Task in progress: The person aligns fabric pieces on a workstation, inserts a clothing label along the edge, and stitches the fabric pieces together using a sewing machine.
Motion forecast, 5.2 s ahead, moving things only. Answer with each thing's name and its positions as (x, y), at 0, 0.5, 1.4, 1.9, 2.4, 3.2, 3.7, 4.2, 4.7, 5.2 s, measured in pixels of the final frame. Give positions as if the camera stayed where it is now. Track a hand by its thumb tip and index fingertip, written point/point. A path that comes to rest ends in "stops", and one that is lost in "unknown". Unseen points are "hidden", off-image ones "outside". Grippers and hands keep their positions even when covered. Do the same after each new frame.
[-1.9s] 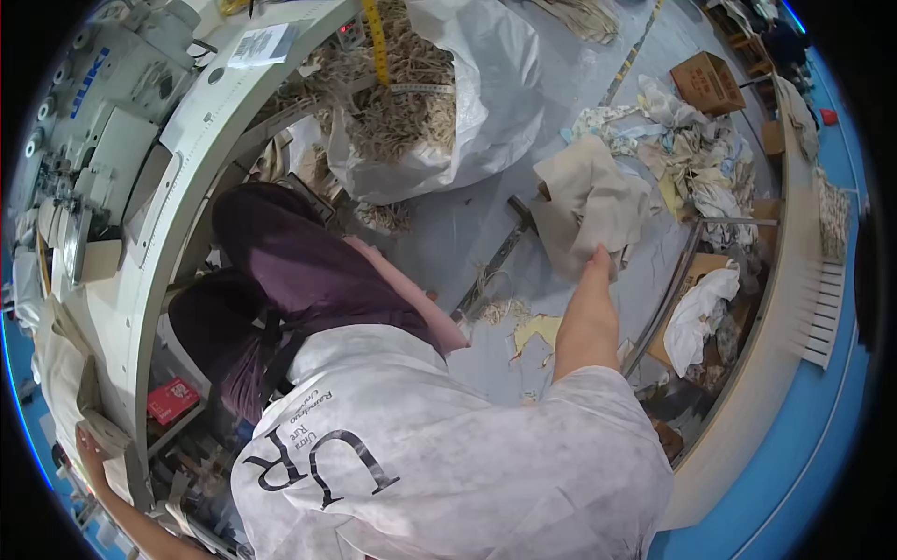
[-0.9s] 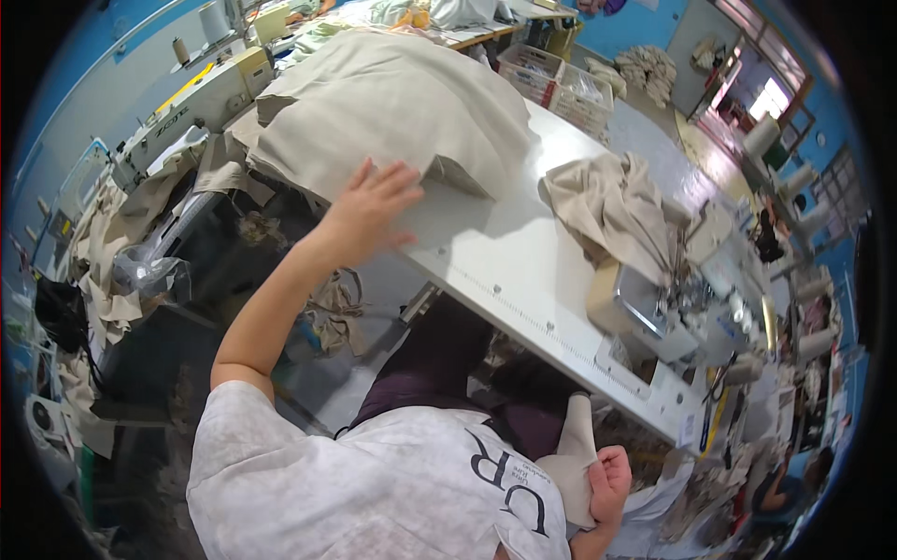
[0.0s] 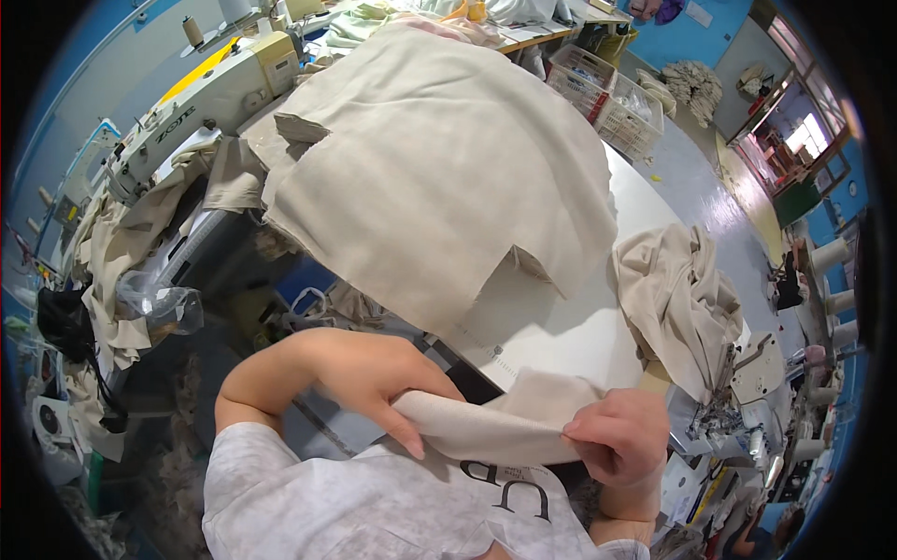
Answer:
beige fabric panel: (512, 420) (501, 422) (460, 396) (474, 245) (561, 60) (459, 176) (435, 219) (466, 241) (483, 232) (533, 268)
left hand: (417, 460)/(458, 418) (371, 442)/(402, 441) (368, 432)/(391, 422) (339, 183)/(354, 118) unknown
right hand: (560, 433)/(566, 426) (604, 460)/(600, 442) (568, 469)/(557, 412) (673, 210)/(675, 196) (712, 127)/(708, 91) (513, 306)/(511, 294) (546, 310)/(556, 293) (605, 301)/(596, 298) (617, 306)/(612, 301) (602, 317)/(609, 302)

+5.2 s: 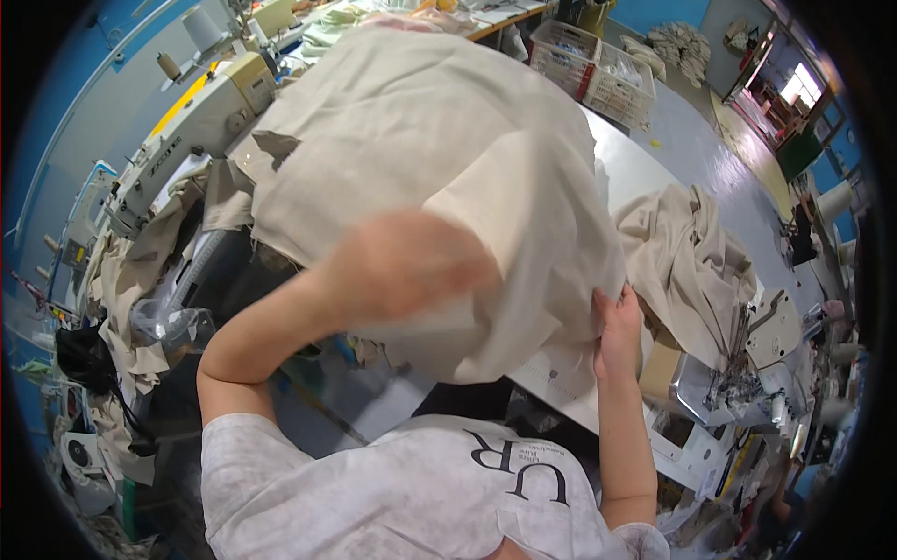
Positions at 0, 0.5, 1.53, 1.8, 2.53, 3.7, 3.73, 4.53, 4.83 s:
beige fabric panel: (519, 245) (511, 268) (427, 304) (479, 333) (465, 141) (436, 164) (441, 163) (459, 168) (466, 174)
left hand: (446, 264)/(460, 248) (453, 335)/(462, 328) (486, 437)/(560, 400) (439, 440)/(451, 413) outside (375, 58)/(378, 50) (376, 58)/(377, 50) (493, 67)/(504, 55) (543, 126)/(552, 118)
right hand: (602, 288)/(609, 271) (601, 289)/(613, 272) (526, 456)/(501, 442) (543, 423)/(532, 392) (645, 48)/(645, 39) (545, 180)/(560, 173) (550, 177)/(564, 171) (580, 147)/(588, 148) (580, 145)/(592, 144)

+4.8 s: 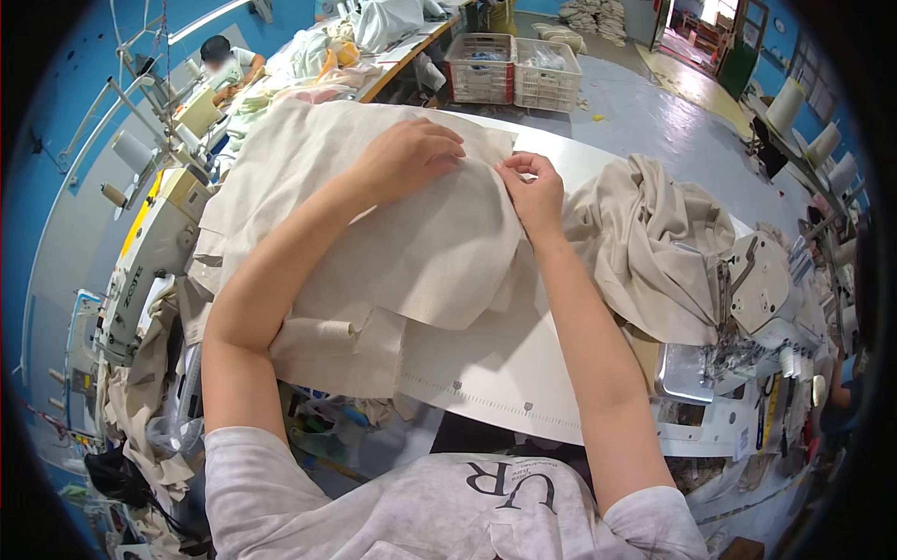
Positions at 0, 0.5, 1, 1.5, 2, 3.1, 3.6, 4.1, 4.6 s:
beige fabric panel: (392, 238) (396, 240) (398, 260) (384, 274) (370, 292) (374, 270) (347, 252) (497, 509) (608, 445)
beige fabric panel: (343, 371) (343, 371) (457, 142) (458, 144) (443, 183) (419, 241) (357, 250) (474, 439) (607, 444)
left hand: (448, 166)/(456, 153) (460, 159)/(465, 141) (435, 199)/(452, 185) (446, 235)/(468, 227) (416, 268)/(432, 267) (438, 192)/(434, 187) (303, 167)/(312, 147) (248, 453)/(233, 425) (502, 354)/(506, 331)
right hand: (497, 166)/(511, 160) (507, 150)/(510, 148) (500, 177)/(500, 173) (517, 172)/(508, 170) (473, 240)/(461, 229) (470, 206)/(473, 188) (549, 212)/(545, 199) unknown

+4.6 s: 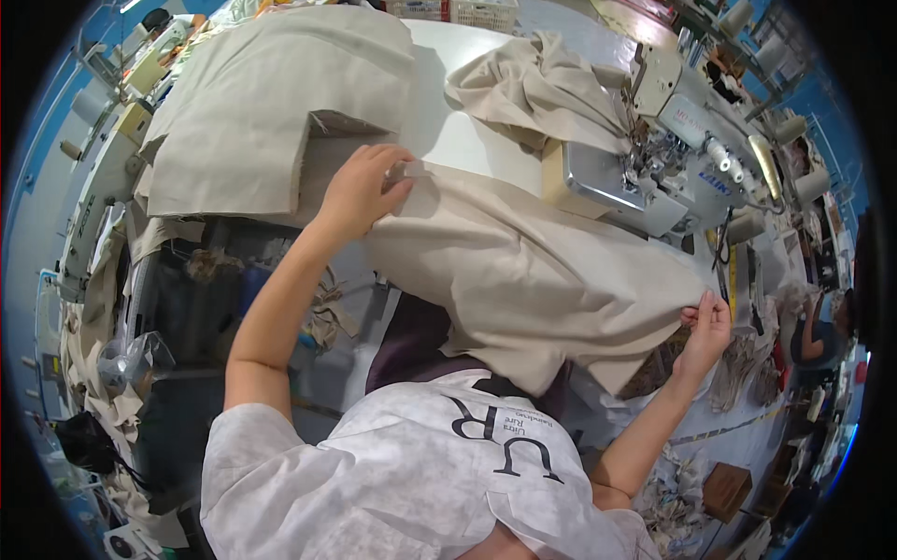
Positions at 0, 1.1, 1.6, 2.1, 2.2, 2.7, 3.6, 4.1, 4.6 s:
beige fabric panel: (540, 280) (528, 319) (540, 326) (549, 330) (544, 332) (539, 334) (537, 332) (537, 327) (497, 300)
beige fabric panel: (533, 266) (504, 292) (518, 296) (525, 296) (520, 298) (516, 299) (526, 319) (518, 301) (496, 294)
left hand: (405, 182)/(407, 160) (415, 314)/(405, 298) (436, 322)/(440, 298) (440, 329)/(443, 322) (435, 341)/(434, 333) (402, 349)/(402, 341) (445, 252)/(439, 231) (403, 309)/(404, 304) (307, 237)/(306, 225)
right hand: (712, 292)/(705, 292) (714, 302)/(708, 298) (712, 327)/(707, 324) (706, 341)/(705, 335) (705, 343)/(704, 337) (696, 352)/(694, 345) (683, 357)/(679, 353) (700, 358)/(698, 350) (736, 317)/(733, 303)

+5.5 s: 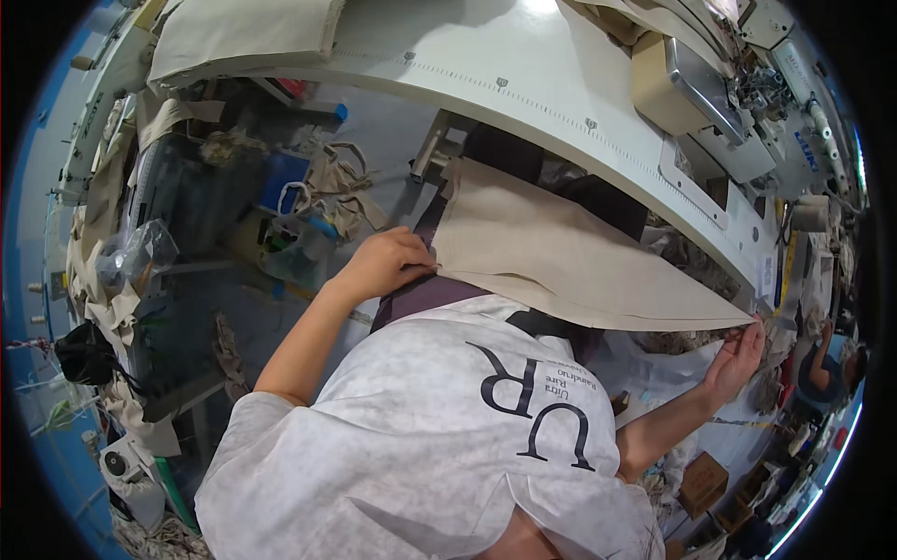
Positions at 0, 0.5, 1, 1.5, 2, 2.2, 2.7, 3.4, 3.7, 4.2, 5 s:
beige fabric panel: (561, 255) (566, 251) (576, 259) (576, 258) (570, 256) (575, 255) (567, 256) (575, 258) (603, 209) (574, 114) (563, 59)
beige fabric panel: (554, 269) (558, 267) (567, 274) (567, 273) (562, 271) (563, 271) (559, 269) (560, 290) (642, 192) (594, 93) (574, 49)
left hand: (420, 272)/(428, 266) (427, 273)/(442, 267) (448, 261)/(454, 243) (441, 263)/(467, 246) (445, 259)/(452, 252) (442, 252)/(445, 244) (429, 284)/(437, 276) (431, 228)/(437, 222) (312, 94)/(324, 76) outside outside
right hand: (755, 328)/(754, 316) (758, 330)/(757, 316) (754, 331)/(753, 317) (753, 329)/(752, 316) (756, 325)/(754, 310) (758, 323)/(757, 309) (759, 321)/(757, 306) (764, 318)/(761, 306) (778, 299)/(779, 285) (786, 216)/(778, 200) (774, 142)/(761, 138)

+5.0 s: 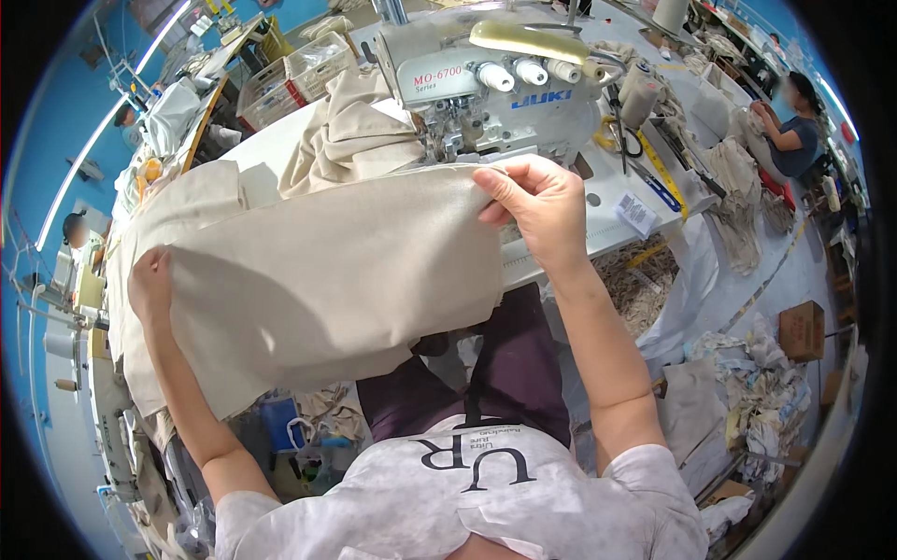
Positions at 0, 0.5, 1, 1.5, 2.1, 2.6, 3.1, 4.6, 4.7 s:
beige fabric panel: (329, 280) (370, 290) (384, 270) (382, 267) (387, 260) (378, 274) (370, 292) (383, 242) (385, 238)
beige fabric panel: (329, 266) (363, 284) (378, 276) (380, 272) (387, 266) (372, 279) (365, 298) (380, 248) (386, 250)
left hand: (165, 252)/(155, 242) (426, 202)/(427, 186) (368, 161)/(367, 148) (354, 170)/(354, 154) (340, 159)/(338, 147) (373, 162)/(371, 147) (409, 205)/(424, 195) (377, 116)/(389, 108) (368, 101)/(377, 95)
right hand: (482, 168)/(479, 174) (465, 222)/(469, 193) (476, 322)/(487, 317) (480, 320)/(500, 303) (496, 307)/(505, 302) (503, 338)/(498, 342) (500, 382)/(502, 381) (480, 283)/(482, 282) (467, 251)/(470, 249)

